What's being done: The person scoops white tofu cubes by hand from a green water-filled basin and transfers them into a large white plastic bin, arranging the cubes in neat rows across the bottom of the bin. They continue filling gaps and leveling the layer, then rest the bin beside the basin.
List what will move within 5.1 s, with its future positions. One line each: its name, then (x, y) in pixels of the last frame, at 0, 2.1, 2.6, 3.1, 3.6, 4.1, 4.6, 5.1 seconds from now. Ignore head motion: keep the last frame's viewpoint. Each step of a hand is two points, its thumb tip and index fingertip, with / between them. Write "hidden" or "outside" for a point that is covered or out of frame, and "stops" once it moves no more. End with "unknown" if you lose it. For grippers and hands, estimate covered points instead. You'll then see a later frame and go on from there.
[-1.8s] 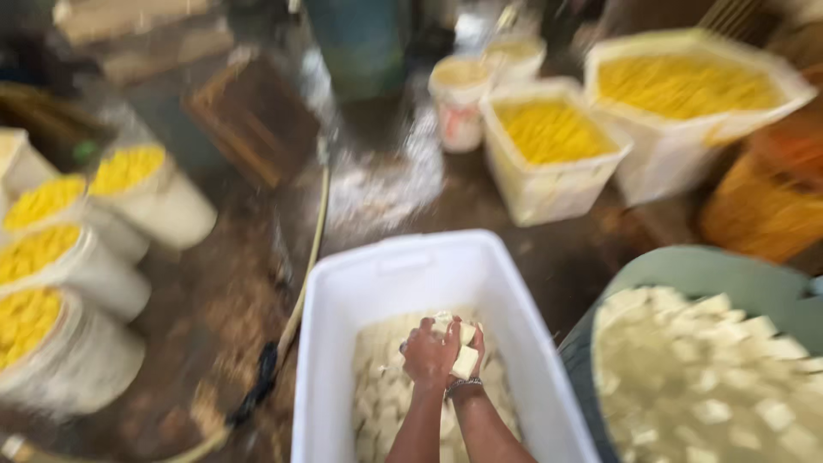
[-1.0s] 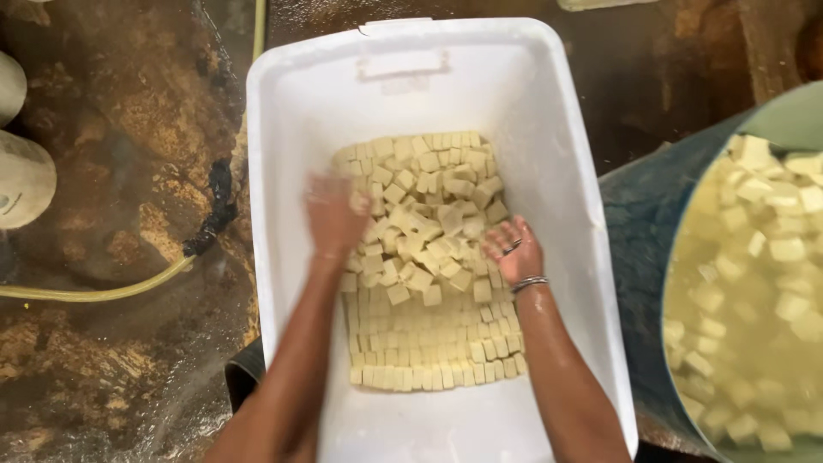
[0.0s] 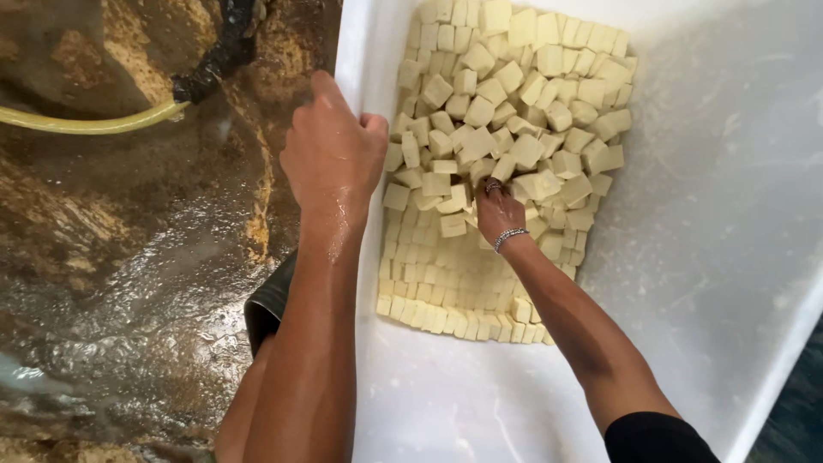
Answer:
small stack of white tofu cubes: hidden hidden hidden hidden hidden (520, 221) (502, 259) (515, 265)

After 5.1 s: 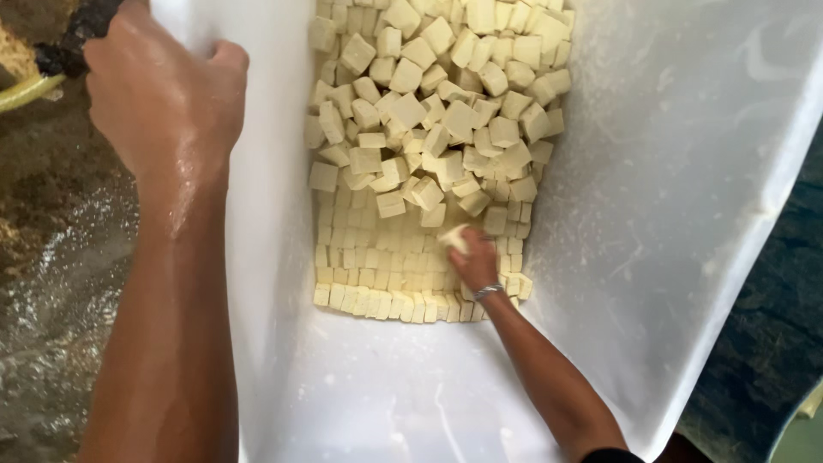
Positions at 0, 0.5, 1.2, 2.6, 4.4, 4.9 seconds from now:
small stack of white tofu cubes: (455, 239) (505, 214) (459, 286) (468, 292) stops
small stack of white tofu cubes: hidden hidden hidden (443, 139) (426, 285) (424, 291)
left hand: (219, 51)/(159, 28) (232, 58)/(177, 54) (249, 52)/(228, 74) (244, 73)/(214, 61) unknown
right hand: (447, 238)/(459, 222) (487, 220)/(512, 200) (452, 295)/(438, 280) (430, 149)/(446, 127) (423, 303)/(408, 282) (486, 160)/(487, 134)

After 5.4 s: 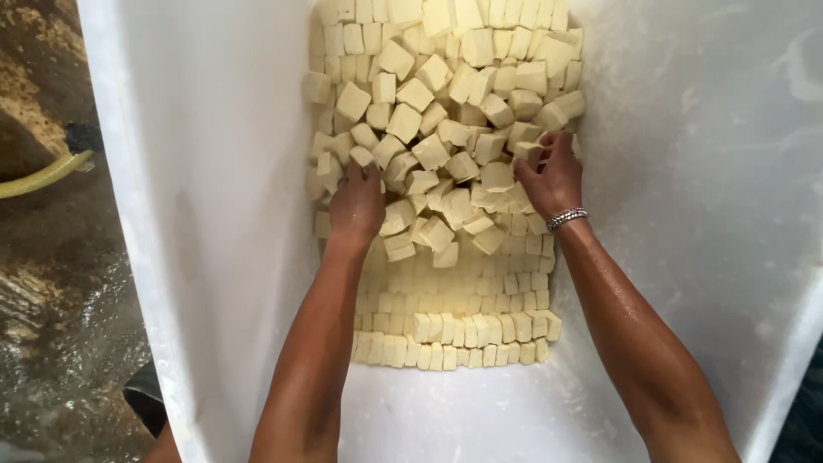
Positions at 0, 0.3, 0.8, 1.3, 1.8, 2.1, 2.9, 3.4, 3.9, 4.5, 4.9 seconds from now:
small stack of white tofu cubes: (529, 154) (493, 167) (502, 169) (467, 204) (466, 197) (444, 206) (398, 180) (414, 272) (396, 318) hidden hidden
pair of white tofu cubes: (361, 158) (354, 167) (377, 186) (376, 199) (390, 186) (361, 204) (376, 293) (366, 283) (362, 268) (400, 279) (436, 274)
left hand: (381, 190)/(374, 166) (361, 173)/(352, 162) (390, 184)/(371, 172) (378, 195)/(366, 182) (404, 190)/(384, 179) (378, 202)/(351, 180) (373, 281)/(365, 270) (369, 276)/(354, 265) (371, 270)/(355, 253) (382, 251)/(406, 251) (414, 250)/(440, 256)
right hand: (514, 165)/(536, 145) (483, 178)/(505, 155) (486, 181)/(507, 157) (439, 219)/(466, 197) (444, 210)/(475, 183) (427, 217)/(460, 188) (394, 209)/(406, 162) (412, 290)/(416, 241) (397, 329)/(375, 308) (398, 297)/(412, 264) (431, 286)/(443, 260)

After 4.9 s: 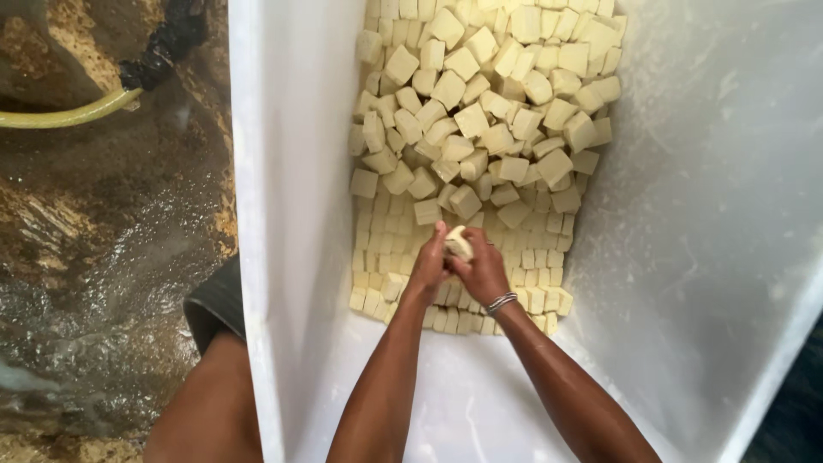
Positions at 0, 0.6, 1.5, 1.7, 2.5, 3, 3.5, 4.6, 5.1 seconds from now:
pair of white tofu cubes: (457, 243) (459, 208) hidden hidden hidden hidden hidden hidden hidden
small stack of white tofu cubes: hidden hidden hidden hidden (470, 221) (514, 214) (533, 224) (511, 172) (537, 244)
pair of white tofu cubes: hidden hidden hidden hidden hidden hidden (428, 222) (429, 233) (489, 259)
left hand: (439, 217)/(461, 227) (382, 211)/(383, 210) (417, 173)/(415, 143) (421, 177)/(420, 146) (417, 270)/(415, 258) (368, 199)/(358, 186) (424, 231)/(418, 217) (434, 254)/(439, 237) (497, 258)/(491, 244)
right hand: (450, 254)/(464, 230) (447, 223)/(462, 200) (354, 277)/(353, 253) (345, 293)/(354, 273) (441, 249)/(449, 229) (497, 233)/(509, 218) (516, 231)/(536, 215) (510, 205)/(497, 175) (542, 255)/(515, 237)

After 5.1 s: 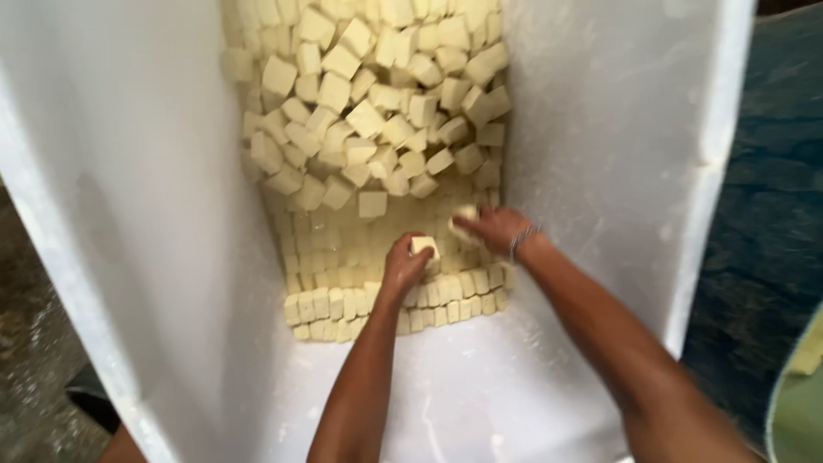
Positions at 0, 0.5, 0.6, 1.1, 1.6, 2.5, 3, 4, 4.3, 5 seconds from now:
small stack of white tofu cubes: (464, 223) (481, 243) (481, 243) (481, 239) (482, 255) (482, 255) (482, 255) (482, 255) (482, 255) hidden
pair of white tofu cubes: (423, 248) (452, 262) (449, 264) (453, 265) (451, 267) (451, 267) (451, 267) (451, 267) (451, 267) hidden
small stack of white tofu cubes: hidden hidden hidden hidden (474, 107) (390, 81) (361, 140) outside outside (413, 247)
pair of white tofu cubes: hidden hidden hidden hidden hidden (279, 194) (283, 155) (298, 204) (308, 219) (338, 195)
left hand: (436, 244)/(428, 231) (467, 272)/(456, 248) (463, 274)/(453, 254) (468, 282)/(456, 259) (324, 200)/(311, 196) (292, 193)/(267, 189) (306, 166)/(286, 155) (290, 210)/(291, 193) (311, 219)/(292, 208) (342, 196)/(332, 184)
right hand: (481, 230)/(452, 218) (474, 270)/(459, 261) (472, 265)/(461, 255) (477, 261)/(472, 244) (468, 125)/(483, 102) (384, 102)/(388, 73) (385, 151)/(362, 141) (406, 7)/outside (422, 12)/outside (432, 263)/(398, 230)

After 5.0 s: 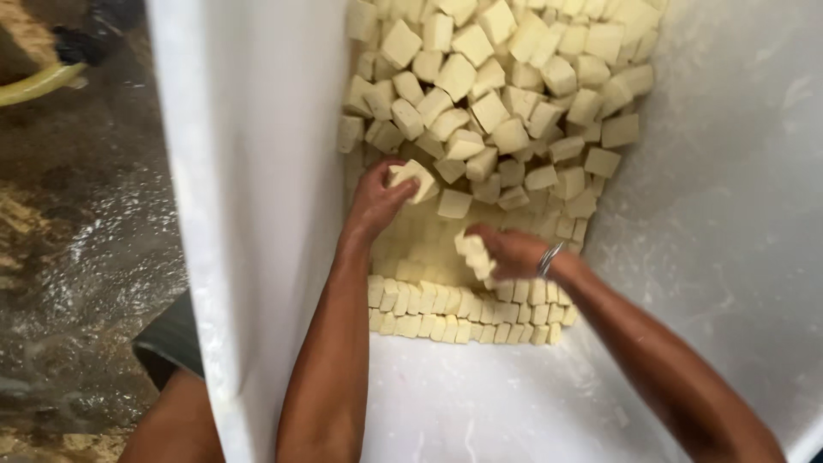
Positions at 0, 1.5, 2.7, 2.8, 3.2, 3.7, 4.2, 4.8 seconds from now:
pair of white tofu cubes: (413, 181) (454, 229) hidden hidden hidden hidden hidden hidden
small stack of white tofu cubes: hidden hidden (481, 182) (451, 200) (432, 199) (426, 266) (422, 269) (431, 273)
white tofu cube: hidden hidden (413, 217) (414, 225) (378, 235) (381, 242) (388, 262) (390, 259)
left hand: (418, 184)/(408, 168) (457, 227)/(462, 221) (432, 229)/(424, 209) (420, 226)/(409, 206) (383, 229)/(373, 217) (398, 251)/(385, 226) (398, 272)/(397, 250) (401, 244)/(391, 217)
right hand: (493, 277)/(464, 232) (460, 252)/(467, 219) (480, 191)/(495, 166) (458, 216)/(456, 195) (444, 213)/(420, 196) (417, 275)/(409, 257) (429, 279)/(411, 258) (487, 139)/(510, 122)

